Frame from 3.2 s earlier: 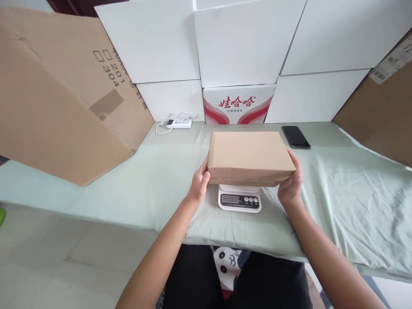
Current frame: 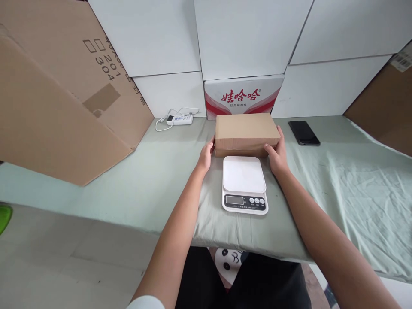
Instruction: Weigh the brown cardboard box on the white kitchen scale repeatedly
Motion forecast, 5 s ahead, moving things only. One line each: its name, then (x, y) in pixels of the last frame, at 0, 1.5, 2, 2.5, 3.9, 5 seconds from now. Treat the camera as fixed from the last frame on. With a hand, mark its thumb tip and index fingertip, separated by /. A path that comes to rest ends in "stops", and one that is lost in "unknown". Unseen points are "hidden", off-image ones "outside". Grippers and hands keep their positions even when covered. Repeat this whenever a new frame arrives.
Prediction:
small brown cardboard box: (246, 135) (246, 135) (246, 135) (249, 132) (254, 156) (267, 147)
left hand: (212, 142)/(220, 134) (214, 141)/(222, 135) (214, 140)/(223, 135) (215, 140)/(223, 132) (190, 167)/(194, 150) (209, 165)/(223, 151)
right hand: (261, 145)/(275, 125) (259, 145)/(269, 127) (258, 146)/(273, 124) (260, 145)/(278, 122) (306, 173)/(319, 150) (302, 173)/(313, 139)

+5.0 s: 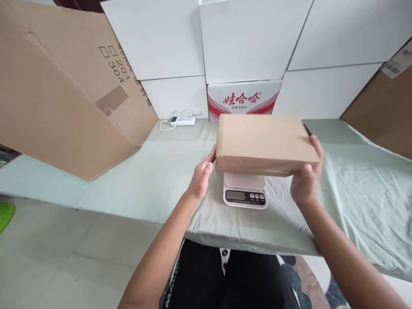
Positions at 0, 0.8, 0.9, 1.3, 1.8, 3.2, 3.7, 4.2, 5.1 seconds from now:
small brown cardboard box: (265, 144) (247, 132) (246, 133) (245, 135) (245, 135) (246, 135) (257, 151) (254, 155) (255, 155)
left hand: (211, 158)/(224, 147) (214, 136)/(223, 134) (214, 137)/(223, 135) (214, 138)/(223, 136) (214, 137)/(222, 136) (217, 139)/(222, 137) (213, 169)/(218, 152) (216, 174)/(220, 157) (202, 170)/(202, 153)
right hand: (297, 167)/(307, 136) (263, 142)/(276, 123) (263, 142)/(275, 123) (262, 141)/(272, 125) (262, 142)/(272, 125) (261, 144)/(273, 123) (278, 175)/(302, 146) (277, 177)/(293, 148) (305, 167)/(307, 145)

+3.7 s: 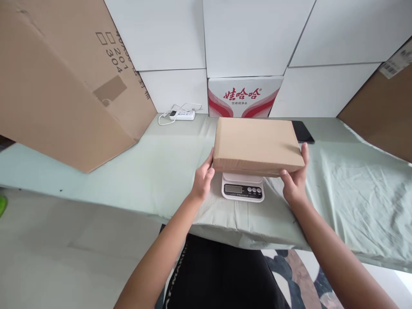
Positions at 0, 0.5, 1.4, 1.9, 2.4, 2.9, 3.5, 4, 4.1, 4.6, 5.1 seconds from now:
small brown cardboard box: (257, 147) (253, 150) (254, 150) (254, 150) (262, 125) (249, 124) (247, 132) stops
left hand: (214, 163)/(219, 147) (216, 168)/(220, 152) (202, 163)/(203, 147) (203, 164)/(207, 149) (207, 144)/(217, 136) (215, 132)/(220, 129) (214, 135)/(221, 134) (177, 128)/(188, 124) (181, 128)/(193, 125) (206, 134)/(212, 132) (205, 134)/(212, 133)
right hand: (277, 170)/(301, 143) (276, 172)/(292, 145) (303, 162)/(305, 141) (299, 164)/(296, 144) unknown

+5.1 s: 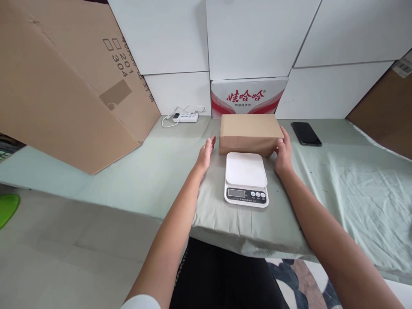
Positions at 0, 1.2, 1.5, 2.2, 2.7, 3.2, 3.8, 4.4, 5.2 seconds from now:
left hand: (208, 137)/(215, 135) (214, 138)/(220, 136) (214, 138)/(220, 137) (214, 138)/(221, 137) (215, 139)/(221, 136) (209, 136)/(216, 139) (201, 153)/(196, 151) (198, 154)/(204, 148) (213, 145)/(204, 136)

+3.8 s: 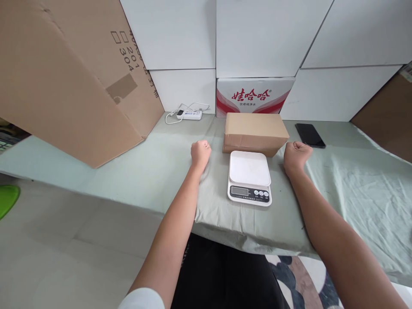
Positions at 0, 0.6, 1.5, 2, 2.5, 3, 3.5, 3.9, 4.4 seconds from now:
small brown cardboard box: (255, 134) (255, 134) (255, 134) (255, 134) (255, 134) (255, 134) (256, 128) (267, 148) (264, 152)
left hand: (204, 150)/(200, 148) (201, 151)/(208, 146) (216, 144)/(207, 134) (217, 145)/(208, 135) (217, 144)/(208, 134) (213, 137)/(211, 129) (223, 131)/(228, 125) (211, 160)/(229, 148) (214, 164)/(227, 149)
right hand: (288, 149)/(297, 153) (287, 149)/(295, 153) (286, 142)/(290, 149) (288, 141)/(288, 147) (293, 140)/(291, 148) (286, 137)/(284, 142) unknown

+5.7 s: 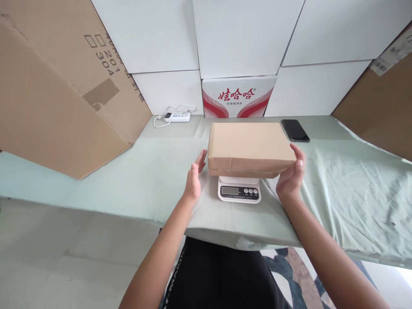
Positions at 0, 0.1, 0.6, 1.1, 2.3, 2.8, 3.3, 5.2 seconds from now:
small brown cardboard box: (249, 150) (249, 150) (249, 151) (251, 114) (240, 128) (240, 132) stops
left hand: (192, 160)/(206, 148) (194, 160)/(209, 149) (198, 162)/(215, 153) (195, 127)/(212, 120) (206, 130)/(215, 129) unknown
right hand: (299, 160)/(289, 146) (299, 161)/(288, 145) (296, 162)/(285, 146) (282, 134)/(287, 110) (259, 136)/(260, 123) (260, 137)/(261, 128) (264, 136)/(268, 125) (260, 138)/(260, 127)

